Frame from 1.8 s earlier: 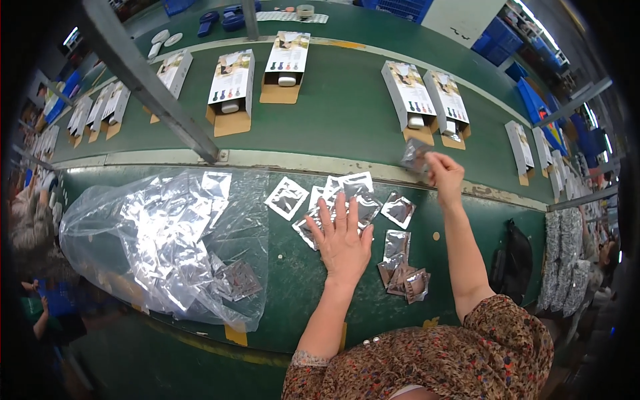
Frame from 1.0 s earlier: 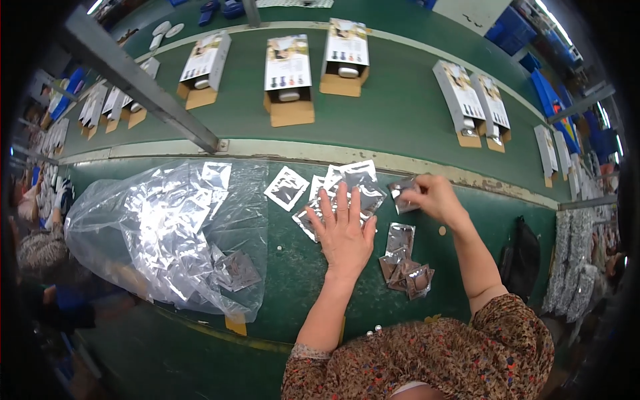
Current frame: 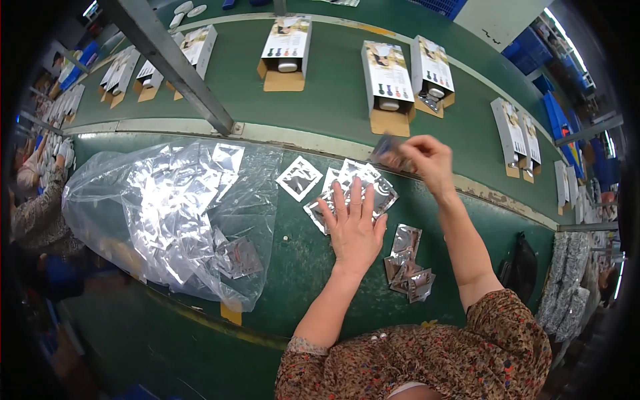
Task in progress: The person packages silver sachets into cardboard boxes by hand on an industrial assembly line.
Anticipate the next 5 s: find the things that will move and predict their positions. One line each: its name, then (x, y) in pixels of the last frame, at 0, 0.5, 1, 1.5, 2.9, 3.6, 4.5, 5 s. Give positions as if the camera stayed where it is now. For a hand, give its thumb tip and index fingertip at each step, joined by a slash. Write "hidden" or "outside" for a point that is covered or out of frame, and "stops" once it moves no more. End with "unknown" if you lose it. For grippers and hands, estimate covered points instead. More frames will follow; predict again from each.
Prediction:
silver foil sachet: (388, 153) (426, 125) (426, 125) hidden hidden hidden hidden hidden
silver foil sachet: (384, 193) (384, 193) (380, 119) hidden hidden hidden hidden hidden
silver foil sachet: hidden hidden hidden (346, 160) (324, 152) (311, 83) hidden hidden
silver foil sachet: hidden hidden hidden hidden hidden (287, 161) (239, 103) (555, 145)
left hand: (383, 218)/(370, 187) (384, 212)/(370, 181) (372, 207)/(352, 176) (379, 200)/(362, 170) (354, 195)/(324, 162) (331, 198)/(301, 161) (246, 215)/(229, 189) (246, 189)/(224, 164)
right hand: (403, 149)/(405, 146) (401, 160)/(409, 153) (390, 121)/(390, 118) (367, 164)/(378, 152) (325, 155)/(337, 143) (309, 89)/(313, 87) (238, 108)/(241, 105) (256, 155)/(270, 138)

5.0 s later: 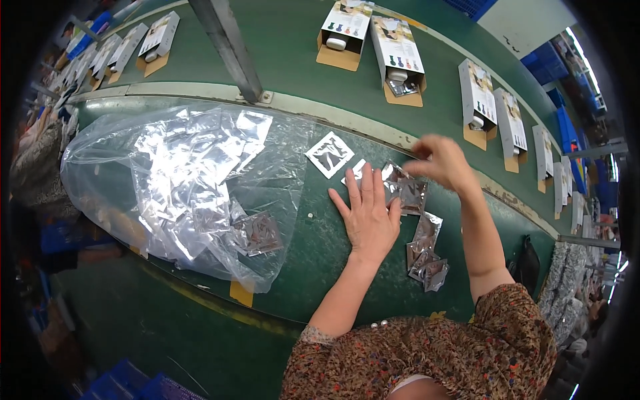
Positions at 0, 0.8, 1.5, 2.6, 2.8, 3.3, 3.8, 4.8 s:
silver foil sachet: (410, 195) (435, 98) (587, 185) (587, 185) (587, 185) hidden hidden hidden
silver foil sachet: (435, 274) (435, 274) hidden (507, 224) (515, 205) (481, 125) (447, 104) hidden
silver foil sachet: hidden hidden hidden hidden hidden (504, 206) (462, 183) (455, 164)
left hand: (396, 201)/(376, 171) (431, 217)/(425, 193) (474, 234)/(470, 212) (492, 231)/(491, 207) (490, 226)/(492, 200) (479, 215)/(475, 192) (439, 195)/(433, 176) (392, 217)/(384, 196)
right hand: (409, 169)/(419, 154) (432, 107)/(437, 102) (479, 247)/(497, 217) (515, 228)/(517, 220) (521, 216)/(520, 216) (494, 141)/(496, 138) (463, 181)/(469, 166) (383, 142)/(384, 124)

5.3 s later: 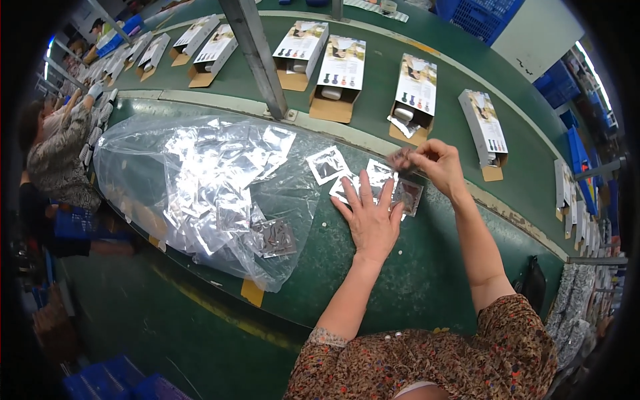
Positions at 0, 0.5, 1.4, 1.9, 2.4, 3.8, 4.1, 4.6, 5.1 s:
silver foil sachet: (402, 160) (348, 104) (433, 136) (433, 136) (433, 136) hidden hidden hidden hidden
silver foil sachet: (381, 175) (381, 175) (381, 184) (423, 114) (450, 130) (450, 130) hidden hidden hidden
silver foil sachet: (408, 197) (408, 197) (408, 197) (408, 197) (410, 194) hidden (452, 129) (452, 129) hidden
silver foil sachet: hidden hidden hidden hidden (388, 180) (398, 109) (393, 86) (409, 96) (409, 96)
silver foil sachet: hidden hidden hidden hidden hidden (404, 171) (404, 171) (399, 155) (302, 91)
left hand: (399, 205)/(389, 182) (385, 196)/(376, 172) (401, 210)/(394, 183) (408, 196)/(398, 174) (402, 197)/(392, 176) (408, 205)/(386, 172) (413, 195)/(397, 166) (395, 191)/(380, 162) (355, 201)/(330, 172)
right hand: (412, 156)/(416, 158) (357, 111)/(356, 105) (379, 173)/(389, 172) (428, 125)/(432, 126) (418, 190)/(424, 187) (397, 110)/(399, 107) (404, 94)/(404, 90) (410, 161)/(414, 162) (330, 96)/(332, 88)

